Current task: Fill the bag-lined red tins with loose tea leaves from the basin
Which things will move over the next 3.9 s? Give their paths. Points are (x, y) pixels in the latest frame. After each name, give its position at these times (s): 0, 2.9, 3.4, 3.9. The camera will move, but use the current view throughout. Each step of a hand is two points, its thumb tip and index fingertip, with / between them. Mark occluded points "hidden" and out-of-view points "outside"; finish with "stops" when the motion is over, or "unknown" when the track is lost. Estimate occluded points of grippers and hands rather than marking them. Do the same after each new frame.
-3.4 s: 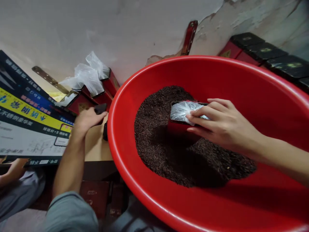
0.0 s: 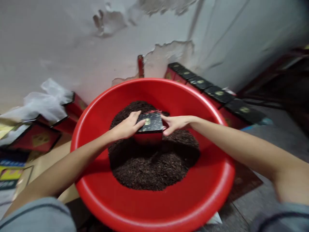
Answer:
red tea tin with plastic liner: (149, 133) hidden (172, 75) (167, 74)
black tin lid: (150, 122) hidden (174, 70) (168, 70)
left hand: (146, 120)/(141, 111) (99, 115)/(88, 104) stops

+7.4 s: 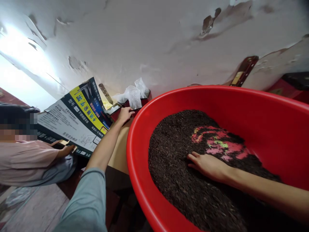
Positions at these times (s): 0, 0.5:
red tea tin with plastic liner: (121, 113) (118, 91)
left hand: (134, 112)/(133, 112) (108, 88)/(105, 83)
right hand: (189, 163)/(190, 164) (190, 142)/(190, 143)

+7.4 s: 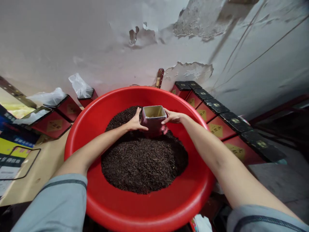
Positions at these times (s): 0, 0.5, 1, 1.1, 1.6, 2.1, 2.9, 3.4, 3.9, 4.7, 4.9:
handful of tea leaves: hidden hidden hidden hidden hidden hidden hidden (161, 133) (152, 110) hidden hidden
left hand: (146, 129)/(142, 108) (148, 131)/(145, 115) (140, 153)/(136, 133) (140, 164)/(141, 140) (131, 140)/(130, 129) (131, 135)/(129, 128) (130, 139)/(135, 131) (129, 139)/(134, 133) (128, 139)/(132, 132) stops

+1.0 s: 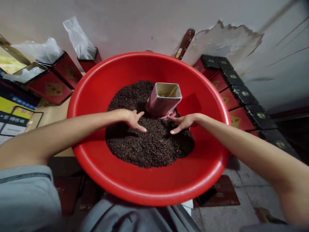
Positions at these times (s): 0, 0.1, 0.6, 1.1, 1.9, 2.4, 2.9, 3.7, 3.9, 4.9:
handful of tea leaves: hidden hidden hidden hidden hidden (174, 114) (169, 85) hidden hidden hidden
left hand: (145, 132)/(143, 111) (144, 142)/(147, 118) (137, 117)/(136, 105) (138, 112)/(136, 104) (137, 116)/(143, 107) (136, 116)/(141, 110) (134, 115)/(138, 109) stops

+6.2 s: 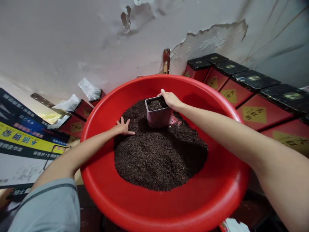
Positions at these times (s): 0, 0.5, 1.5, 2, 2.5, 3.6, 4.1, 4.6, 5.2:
left hand: (137, 133)/(129, 120) (136, 137)/(134, 126) (159, 104)/(164, 95) (163, 109)/(163, 91) (157, 98)/(161, 91) (152, 107)/(147, 88) (155, 130)/(151, 112) (147, 141)/(141, 126) (147, 143)/(145, 129)
right hand: (160, 89)/(156, 99) (162, 89)/(155, 99) (164, 84)/(156, 96) (166, 83)/(157, 96) (165, 77)/(156, 95) (162, 110)/(161, 106) unknown

